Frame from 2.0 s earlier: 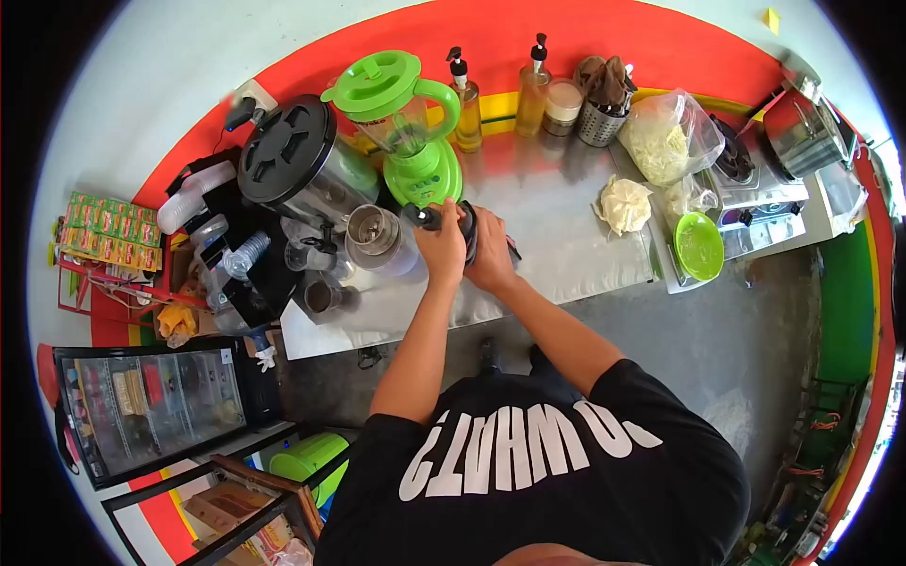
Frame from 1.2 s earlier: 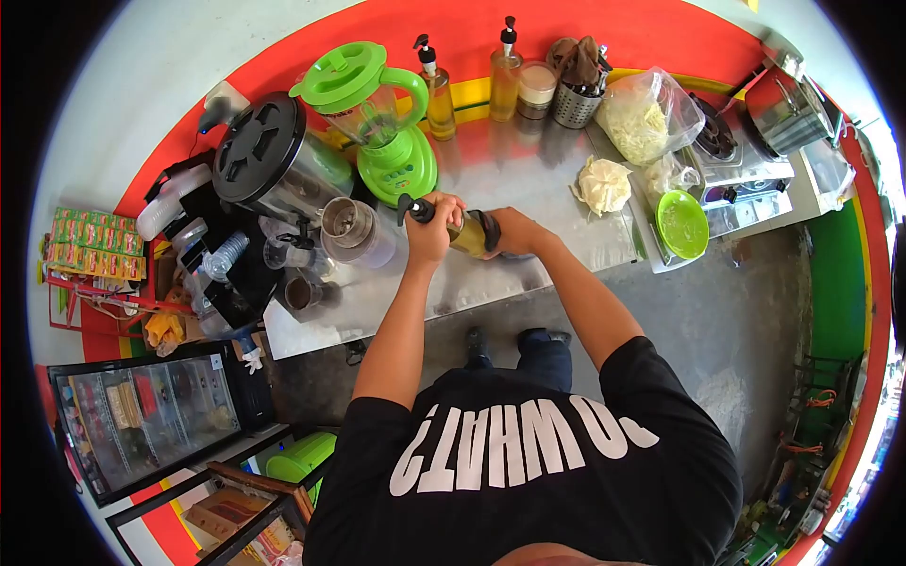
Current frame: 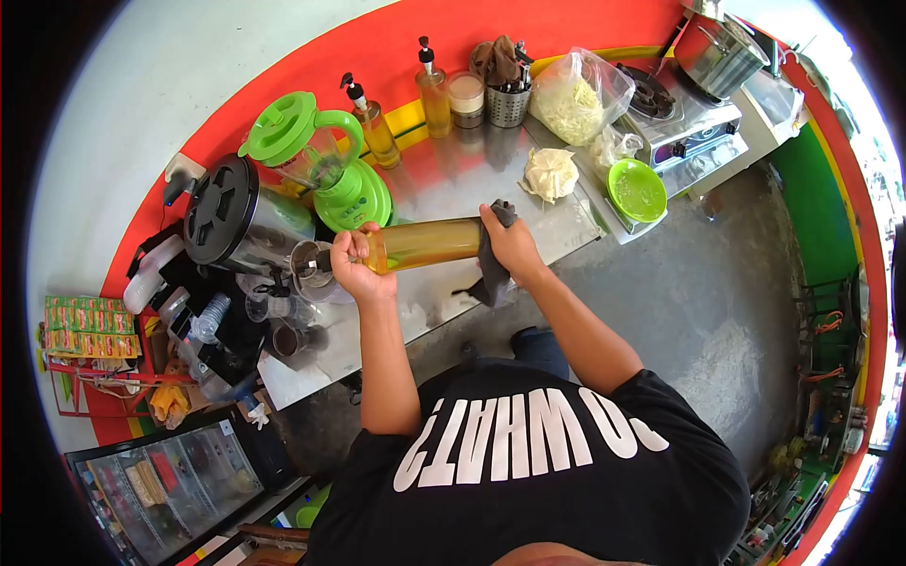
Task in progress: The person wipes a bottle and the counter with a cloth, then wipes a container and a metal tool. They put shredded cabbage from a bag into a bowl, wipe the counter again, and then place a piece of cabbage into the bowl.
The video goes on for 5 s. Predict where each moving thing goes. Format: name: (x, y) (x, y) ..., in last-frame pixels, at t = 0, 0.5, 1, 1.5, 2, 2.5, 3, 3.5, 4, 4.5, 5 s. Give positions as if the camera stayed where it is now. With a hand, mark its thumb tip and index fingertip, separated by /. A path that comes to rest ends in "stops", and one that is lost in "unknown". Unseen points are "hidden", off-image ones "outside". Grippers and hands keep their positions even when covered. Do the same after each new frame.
pump bottle of yellow syrup: (416, 245) (412, 248) (436, 264) (435, 258) (441, 247) (440, 247) (437, 249) (440, 254) (436, 253) (431, 250) (428, 249)
dark gray cloth: (494, 263) (429, 250) (457, 252) (456, 275) (459, 262) (463, 255) (454, 271) (445, 276) (453, 256) stops
left hand: (342, 233)/(349, 252) (393, 223)/(392, 247) (417, 238)/(417, 259) (427, 231)/(428, 248) (458, 226)/(446, 231) (459, 230)/(443, 212) (455, 243)/(422, 212) (413, 251)/(429, 228) (425, 257)/(411, 237) (424, 255)/(403, 244) (419, 257)/(402, 246)
right hand: (481, 206)/(482, 228) (423, 242)/(417, 203) (432, 224)/(418, 240) (455, 243)/(441, 242) (452, 228)/(434, 237) (434, 218)/(419, 233) (454, 254)/(430, 231) (422, 254)/(427, 235) (438, 199)/(415, 227) (432, 228)/(406, 209) (436, 242)/(432, 223)

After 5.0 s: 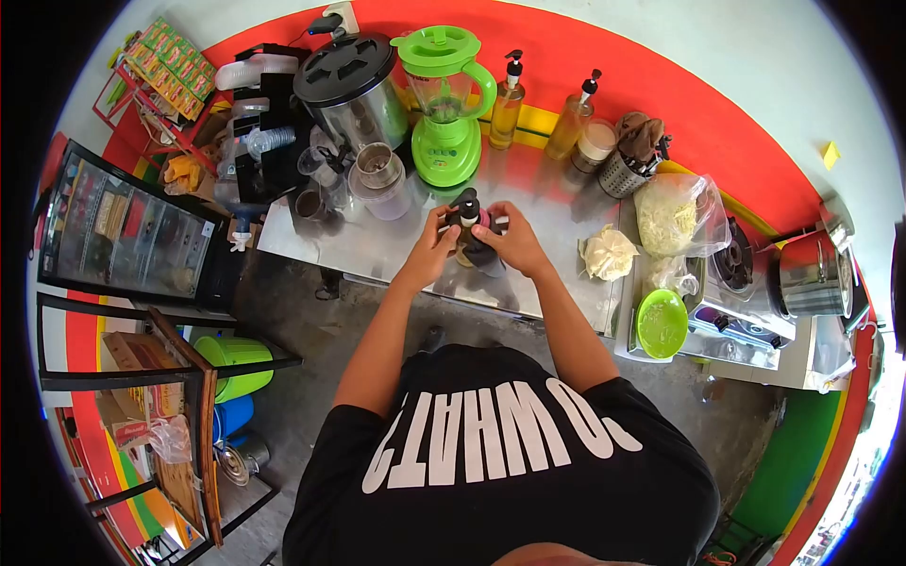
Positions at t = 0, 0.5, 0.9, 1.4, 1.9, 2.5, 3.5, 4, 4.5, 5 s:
pump bottle of yellow syrup: (469, 228) (471, 225) (470, 227) (469, 229) (467, 226) (461, 227) (445, 239) (447, 236) (447, 231) (443, 218)
dark gray cloth: (481, 245) (474, 241) (473, 245) (473, 250) (478, 254) (471, 238) (465, 252) (456, 233) (462, 233) (451, 219)
left hand: (456, 228)/(452, 210) (457, 225)/(457, 203) (459, 234)/(455, 208) (472, 230)/(471, 201) (479, 228)/(474, 209) (472, 224)/(471, 212) (447, 205)/(443, 194) (452, 199)/(449, 189) (453, 209)/(448, 219) (442, 182)/(440, 201)
right hand: (479, 228)/(488, 212) (489, 235)/(488, 207) (474, 239)/(462, 206) (467, 244)/(465, 212) (473, 242)/(460, 219) (453, 252)/(473, 207) (439, 207)/(430, 209) (436, 195)/(424, 192) (448, 255)/(446, 222) (429, 250)/(438, 200)

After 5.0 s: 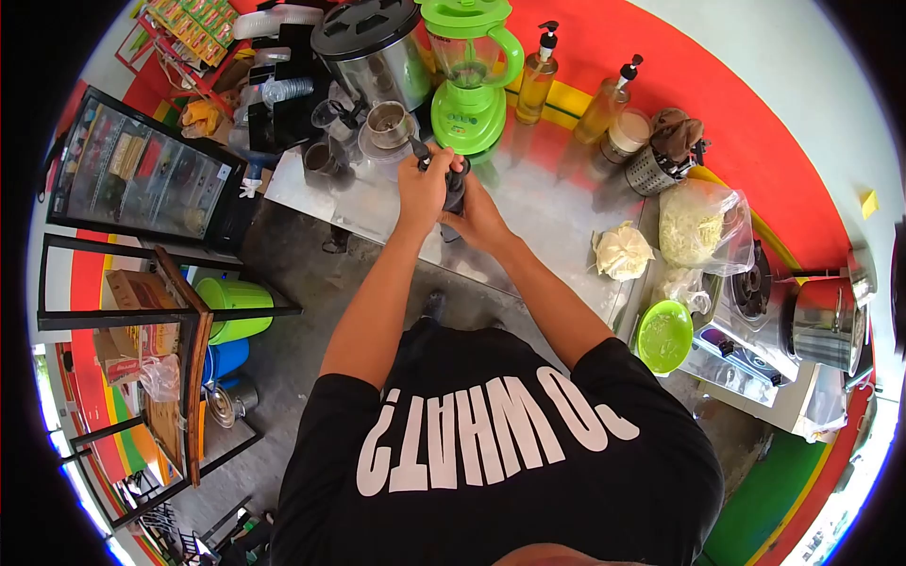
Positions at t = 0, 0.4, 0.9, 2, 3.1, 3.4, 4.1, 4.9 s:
pump bottle of yellow syrup: (446, 188) (441, 190) (383, 184) (334, 150) (529, 146) (603, 99) (607, 72) (603, 64)
dark gray cloth: (456, 190) (459, 203) (528, 214) (567, 253) (533, 205) (550, 177) (558, 137) (574, 153)
left hand: (448, 149)/(444, 169) (438, 149)/(435, 175) (372, 171)/(362, 196) (381, 158)/(370, 178) (565, 173)/(540, 171) (599, 124)/(595, 102) (585, 96)/(583, 73) (584, 98)/(577, 71)
right hand: (428, 220)/(445, 168) (425, 221)/(444, 191) (551, 215)/(562, 200) (554, 251)/(576, 235) (505, 198)/(527, 178) (551, 140)/(579, 131) (567, 119)/(594, 110) (582, 139)/(598, 139)

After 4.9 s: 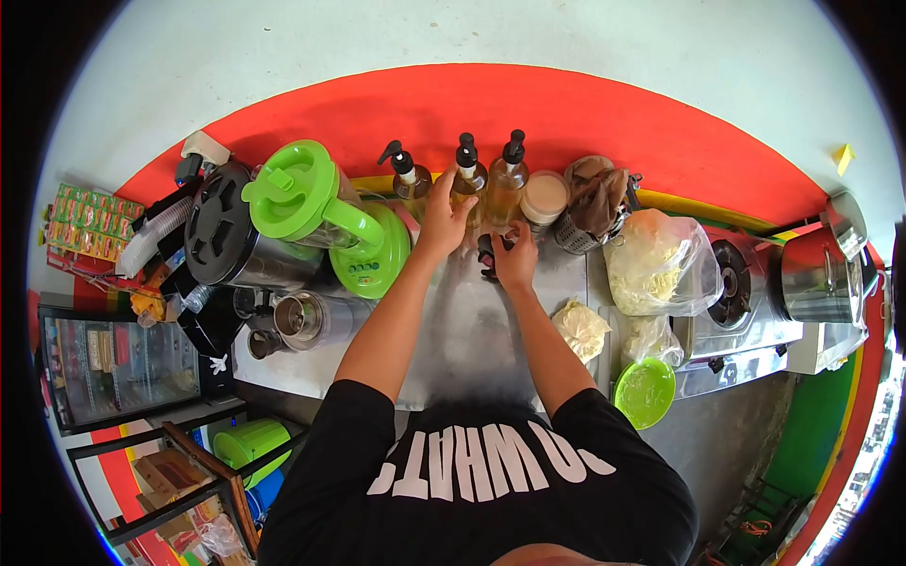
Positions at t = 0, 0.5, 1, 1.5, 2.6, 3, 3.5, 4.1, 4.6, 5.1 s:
pump bottle of yellow syrup: (412, 185) (412, 185) (412, 185) (412, 185) (434, 223) (442, 216) (429, 239) (398, 310) stops
pump bottle of yellow syrup: (505, 190) (508, 183) (506, 177) (507, 180) (504, 174) (491, 169) (487, 185) stops
dark gray cloth: (490, 255) (489, 240) (491, 234) (498, 236) (492, 221) (479, 219) (484, 228) (409, 202) (433, 240) (430, 231)
left hand: (475, 199)/(457, 164) (481, 190)/(462, 155) (477, 189)/(455, 151) (445, 225)/(414, 203) (452, 232)/(428, 195) (456, 232)/(439, 190) (447, 261)/(425, 219) (418, 330)/(398, 296) stops
right hand: (493, 234)/(512, 225) (497, 211)/(527, 188) (493, 197)/(523, 171) (491, 202)/(529, 177) (487, 189)/(515, 161) (476, 187)/(505, 159) (479, 203)/(517, 173) (413, 222)/(405, 198) (437, 261)/(423, 234) (426, 246)/(420, 229)

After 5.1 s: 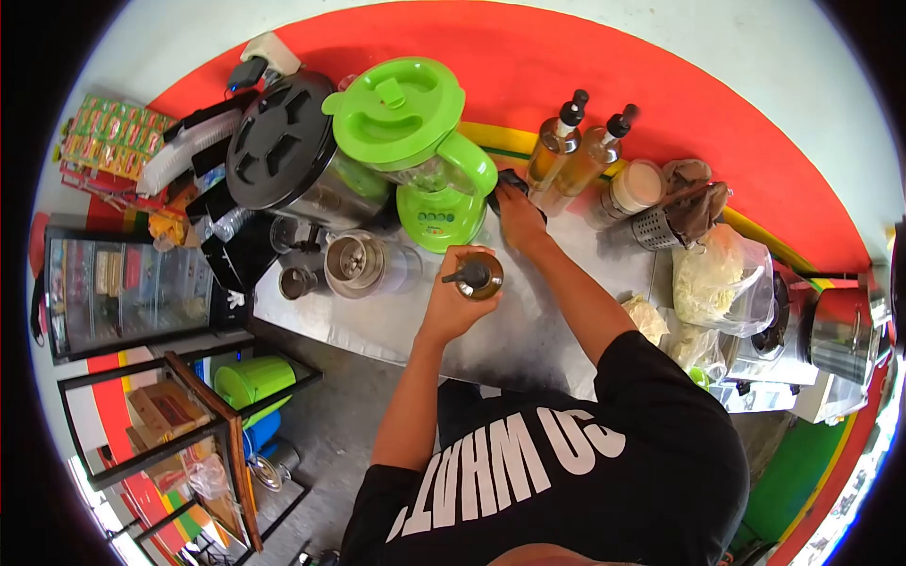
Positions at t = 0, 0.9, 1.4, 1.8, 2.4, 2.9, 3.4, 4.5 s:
pump bottle of yellow syrup: (478, 276) (476, 276) (477, 274) (473, 280) (430, 339) (388, 349) (411, 352) (397, 363)
dark gray cloth: (511, 192) (492, 159) (509, 191) (510, 181) (522, 354) (452, 293) (467, 378) (397, 366)
left hand: (501, 294)/(481, 253) (503, 298)/(481, 253) (503, 298)/(482, 253) (495, 305)/(478, 261) (452, 357)/(437, 315) (413, 362)/(399, 330) (432, 367)/(418, 328) (428, 364)/(418, 330)
right hand: (504, 207)/(499, 188) (485, 179)/(476, 164) (498, 206)/(493, 186) (495, 196)/(493, 174) (509, 382)/(519, 348) (453, 316)/(446, 292) (511, 388)/(478, 358) (396, 367)/(396, 342)

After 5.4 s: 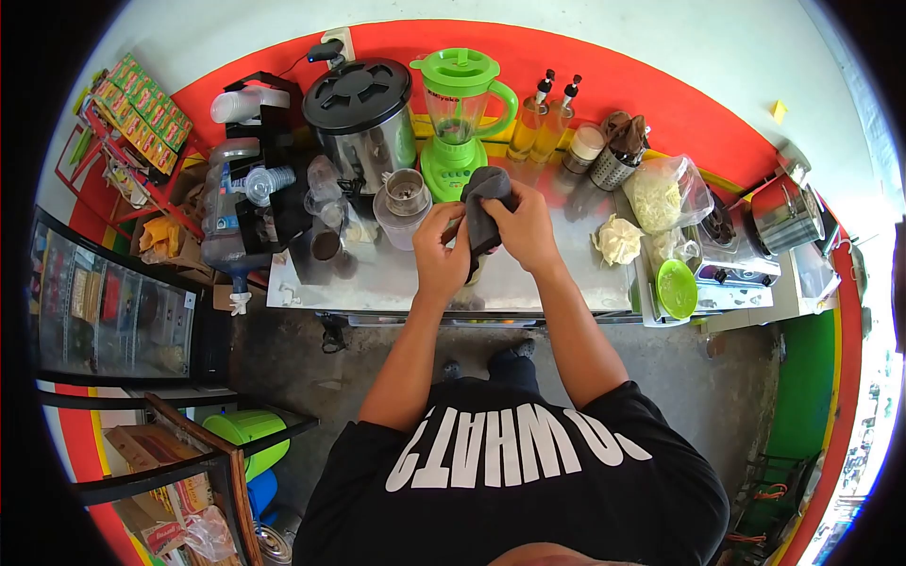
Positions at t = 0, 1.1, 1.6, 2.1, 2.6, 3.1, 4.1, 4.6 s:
dark gray cloth: (484, 207) (476, 194) (476, 196) (488, 213) (484, 225) (502, 240) (500, 271) (503, 286)
left hand: (468, 221)/(470, 206) (465, 214)/(461, 209) (464, 213)/(461, 210) (458, 236)/(457, 203) (458, 245)/(460, 202) (480, 234)/(479, 209) (458, 290)/(453, 285) (453, 300)/(454, 281)
right hand: (483, 202)/(482, 195) (477, 191)/(475, 190) (475, 197)/(468, 189) (489, 221)/(485, 204) (472, 247)/(476, 226) (487, 260)/(495, 241) (492, 272)/(494, 266) (499, 285)/(503, 281)

